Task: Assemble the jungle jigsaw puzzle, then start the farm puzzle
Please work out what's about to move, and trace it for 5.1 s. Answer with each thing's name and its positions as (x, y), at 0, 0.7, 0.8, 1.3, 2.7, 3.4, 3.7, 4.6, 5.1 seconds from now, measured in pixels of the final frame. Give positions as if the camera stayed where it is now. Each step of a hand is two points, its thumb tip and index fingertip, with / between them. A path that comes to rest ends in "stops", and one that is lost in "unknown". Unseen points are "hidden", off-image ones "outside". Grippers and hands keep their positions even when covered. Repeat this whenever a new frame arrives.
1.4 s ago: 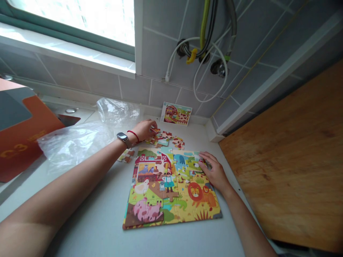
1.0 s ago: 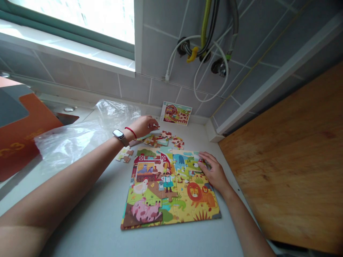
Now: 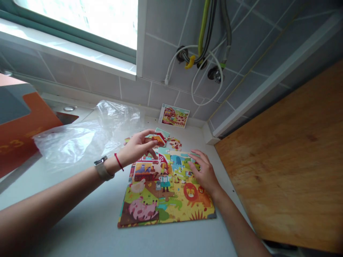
red barn roof puzzle piece: (158, 139) (149, 150) (153, 151) (151, 153) (152, 153) stops
left hand: (160, 140)/(160, 134) (144, 156)/(146, 146) (144, 159)/(148, 154) (147, 169)/(153, 162) (148, 171)/(154, 158) (132, 146)/(138, 149) (134, 149)/(140, 152) (141, 159)/(127, 171) (143, 162)/(137, 180)
right hand: (190, 161)/(187, 154) (155, 154)/(148, 146) (158, 153)/(152, 144) (156, 155)/(151, 152) (158, 153)/(154, 150) (159, 153)/(156, 151) (159, 153)/(156, 151) (160, 154)/(156, 151) (166, 146)/(162, 144)

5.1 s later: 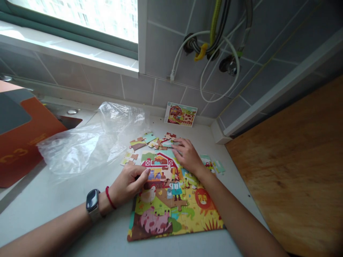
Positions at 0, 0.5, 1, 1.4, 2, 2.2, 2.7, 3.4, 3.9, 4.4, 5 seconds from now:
pale blue puzzle piece: (168, 143) (168, 144) (170, 141) (172, 141) (138, 149) (133, 147) (141, 154) (138, 156) (139, 157) (149, 151) (157, 150)
left hand: (150, 170)/(144, 190) (148, 164)/(135, 178) (146, 162)/(135, 176) (126, 153)/(140, 160) (117, 149)/(135, 143) (117, 149)/(132, 140) (122, 149)/(138, 142) (123, 148)/(132, 137) (124, 149)/(133, 138) (133, 153)/(139, 143) (151, 164)/(154, 157)
right hand: (174, 150)/(169, 147) (169, 146)/(172, 142) (166, 143)/(174, 133) (172, 138)/(175, 133) (144, 151)/(147, 148) (145, 145)/(140, 143) (152, 156)/(148, 153) (148, 160)/(144, 156) (150, 155)/(146, 153) (159, 151)/(155, 151) (217, 219)/(210, 207)

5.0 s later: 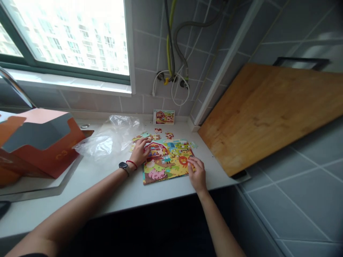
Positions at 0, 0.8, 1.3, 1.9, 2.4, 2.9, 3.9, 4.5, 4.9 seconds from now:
left hand: (150, 147)/(151, 143) (149, 146)/(150, 147) (150, 143)/(149, 144) (149, 142)/(147, 137) (145, 139)/(142, 135) unknown
right hand: (190, 164)/(187, 161) (164, 184)/(161, 181) (165, 184)/(161, 181) (169, 182)/(165, 181) (169, 180)/(165, 180) (169, 181)/(166, 181) (163, 156)/(161, 152) (163, 154)/(161, 154) (172, 145)/(170, 148)

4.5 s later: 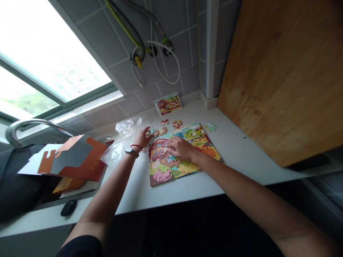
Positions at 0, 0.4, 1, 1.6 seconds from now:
teal green puzzle piece: (152, 131) (147, 128) (171, 138) (174, 144)
left hand: (152, 134)/(151, 129) (147, 127)/(148, 127) (167, 140)/(168, 140) (167, 148)/(170, 146)
right hand: (166, 150)/(166, 149) (171, 139)/(170, 143) (173, 127)/(169, 136) (169, 137)/(172, 137)

